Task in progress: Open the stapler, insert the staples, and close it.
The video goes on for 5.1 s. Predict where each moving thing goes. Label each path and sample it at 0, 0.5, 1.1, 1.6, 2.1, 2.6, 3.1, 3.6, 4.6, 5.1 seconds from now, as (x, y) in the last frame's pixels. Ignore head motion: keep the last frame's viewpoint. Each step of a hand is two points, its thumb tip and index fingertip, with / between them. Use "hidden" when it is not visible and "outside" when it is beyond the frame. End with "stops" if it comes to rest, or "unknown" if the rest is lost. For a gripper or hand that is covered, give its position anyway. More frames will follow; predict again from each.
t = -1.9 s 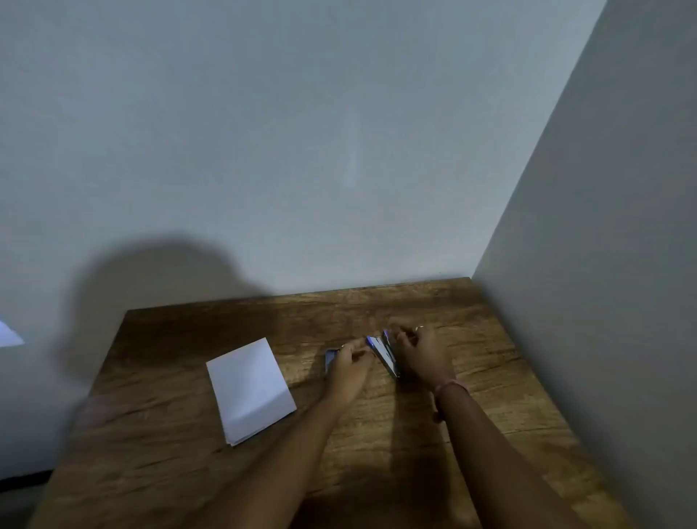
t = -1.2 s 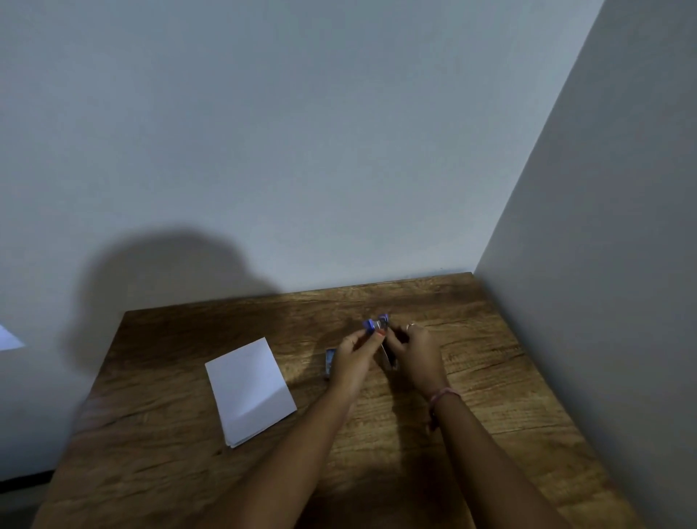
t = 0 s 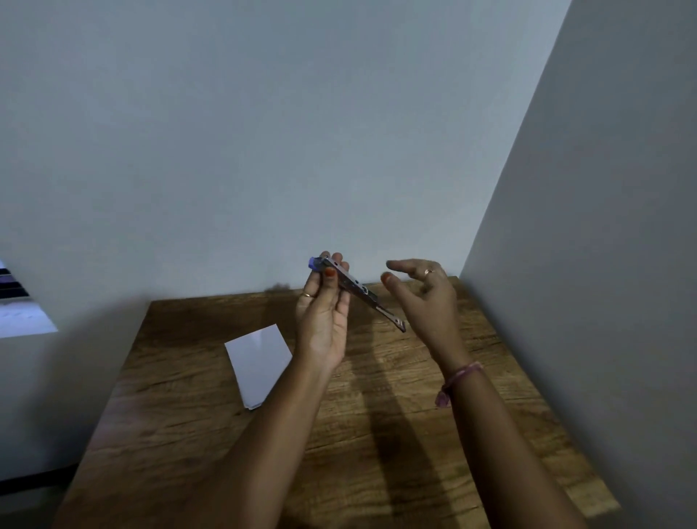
silver stapler with blue tips: (355, 288) (371, 297) (373, 301) (394, 315) (387, 331) (384, 336) (382, 343) (378, 350) (380, 362) (377, 367)
left hand: (335, 271)/(334, 255) (363, 269)/(367, 255) (343, 263)/(351, 261) (372, 306)/(403, 319) (392, 313)/(404, 315) (392, 319)/(402, 323) (390, 327)/(401, 332) (386, 334)/(396, 339) (387, 346)/(395, 350) (383, 353)/(393, 356)
right hand: (387, 275)/(388, 261) (364, 272)/(366, 267) (380, 262)/(375, 260) (415, 261)/(407, 265) (409, 277)/(408, 264) (399, 290)/(393, 283) (399, 300)/(394, 298) (394, 313)/(389, 314) (390, 336)/(390, 340) (380, 331)/(388, 347)

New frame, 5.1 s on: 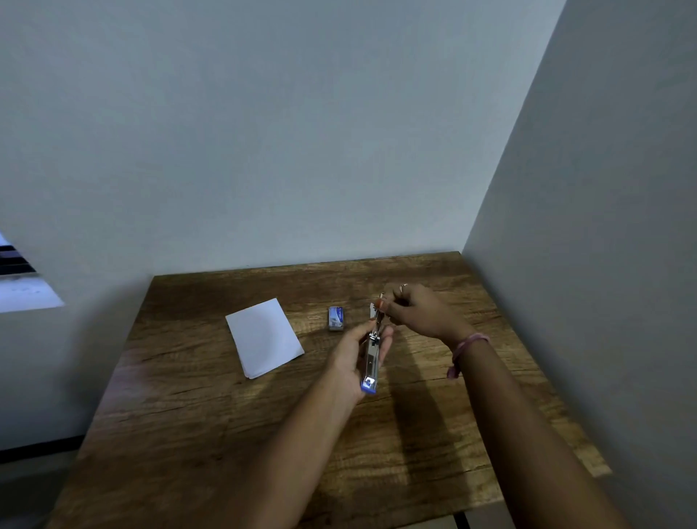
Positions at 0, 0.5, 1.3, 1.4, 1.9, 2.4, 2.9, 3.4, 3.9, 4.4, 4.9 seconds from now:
silver stapler with blue tips: (374, 338) (369, 336) (370, 334) (370, 334) (370, 341) (369, 344) (370, 350) (373, 351) (366, 347) (352, 336) (360, 343)
left hand: (380, 324)/(389, 328) (376, 321)/(383, 325) (375, 318)/(383, 322) (376, 317)/(384, 323) (377, 327)/(386, 331) (376, 329)/(384, 334) (378, 335)/(384, 340) (378, 330)/(388, 333) (370, 329)/(376, 333) (354, 320)/(364, 322) (365, 324)/(374, 326)
right hand: (377, 302)/(385, 318) (382, 293)/(391, 305) (394, 293)/(386, 291) (391, 294)/(383, 291) (384, 306)/(382, 309) (381, 309)/(384, 318) (374, 335)/(372, 320) (376, 329)/(375, 315) (367, 329)/(365, 320) (370, 335)/(348, 318) (388, 308)/(380, 300)

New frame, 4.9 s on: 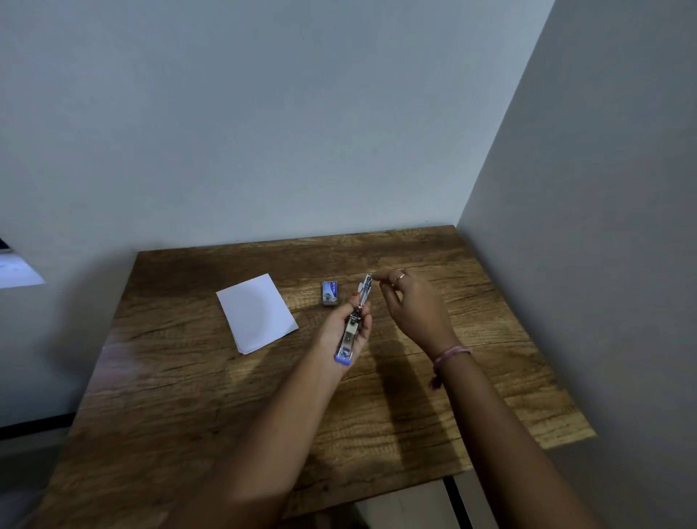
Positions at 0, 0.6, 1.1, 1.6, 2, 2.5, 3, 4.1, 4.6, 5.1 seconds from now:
silver stapler with blue tips: (355, 317) (356, 319) (356, 324) (355, 324) (356, 326) (357, 328) (358, 328) (357, 335) stops
left hand: (360, 298)/(369, 300) (361, 304)/(368, 306) (363, 310)/(371, 312) (363, 307)/(372, 309) (363, 311)/(371, 313) (365, 312)/(372, 315) (364, 311)/(373, 313) (367, 318)/(372, 320) (366, 319)/(368, 322) (367, 319)/(364, 316)
right hand: (383, 282)/(375, 274) (392, 291)/(376, 274) (398, 303)/(374, 284) (396, 301)/(385, 276) (391, 310)/(377, 284) (391, 317)/(376, 286) (397, 310)/(386, 275) (403, 317)/(382, 286) stops

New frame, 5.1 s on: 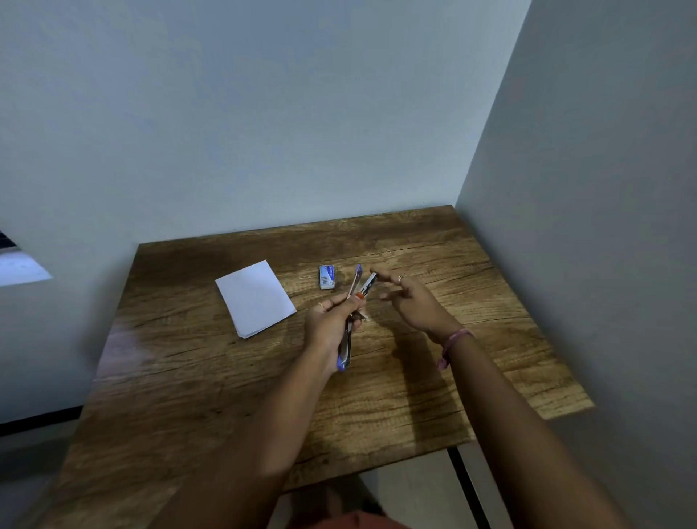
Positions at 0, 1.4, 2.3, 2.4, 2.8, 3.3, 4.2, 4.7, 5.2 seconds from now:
left hand: (361, 299)/(359, 296) (358, 297)/(368, 299) (357, 300)/(369, 299) (357, 300)/(369, 298) (356, 303)/(367, 300) (354, 299)/(365, 301) (349, 302)/(359, 304) (353, 305)/(362, 308) (348, 305)/(356, 309)
right hand: (398, 301)/(379, 267) (399, 289)/(389, 243) (397, 302)/(368, 257) (398, 295)/(374, 248) (397, 296)/(364, 260) (410, 281)/(376, 259) (408, 284)/(369, 278) (406, 286)/(365, 272) (415, 284)/(386, 271)

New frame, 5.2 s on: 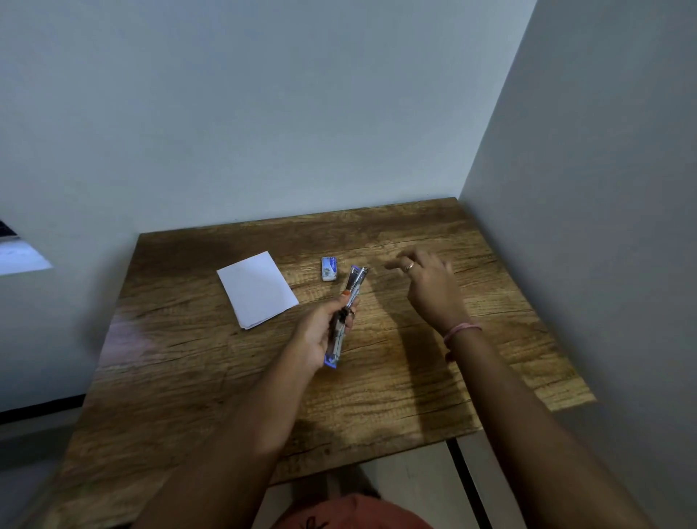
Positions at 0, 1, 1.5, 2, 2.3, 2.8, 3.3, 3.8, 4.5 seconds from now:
silver stapler with blue tips: (344, 313) (344, 303) (344, 302) (345, 299) (348, 297) (349, 297) (350, 297) (343, 290) (344, 300)
left hand: (350, 297)/(359, 301) (354, 300)/(354, 287) (355, 292)/(355, 292) (354, 281)/(366, 281) (358, 280)/(370, 280) (360, 280)/(372, 279) (360, 279)/(372, 279) (353, 289)/(348, 284) (350, 300)/(352, 287)
right hand: (419, 276)/(390, 263) (410, 311)/(406, 292) (406, 295)/(397, 277) (413, 257)/(420, 198) (414, 260)/(415, 198) (404, 275)/(390, 223) (399, 285)/(376, 237) (408, 306)/(412, 273) (412, 315)/(404, 291)

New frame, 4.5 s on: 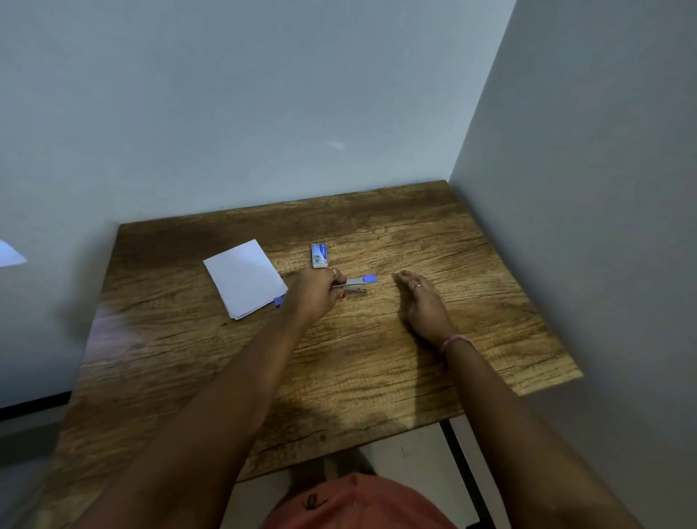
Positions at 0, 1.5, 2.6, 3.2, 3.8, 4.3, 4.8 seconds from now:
left hand: (342, 287)/(343, 273) (337, 302)/(350, 287) (330, 285)/(344, 284) (335, 290)/(341, 273) (329, 281)/(344, 270) (337, 277)/(351, 264) (333, 293)/(336, 281)
right hand: (404, 300)/(396, 277) (401, 290)/(393, 278) (399, 290)/(391, 280) (401, 294)/(396, 279) (367, 245)/(361, 236) (363, 240)/(356, 237) (373, 290)/(371, 281)

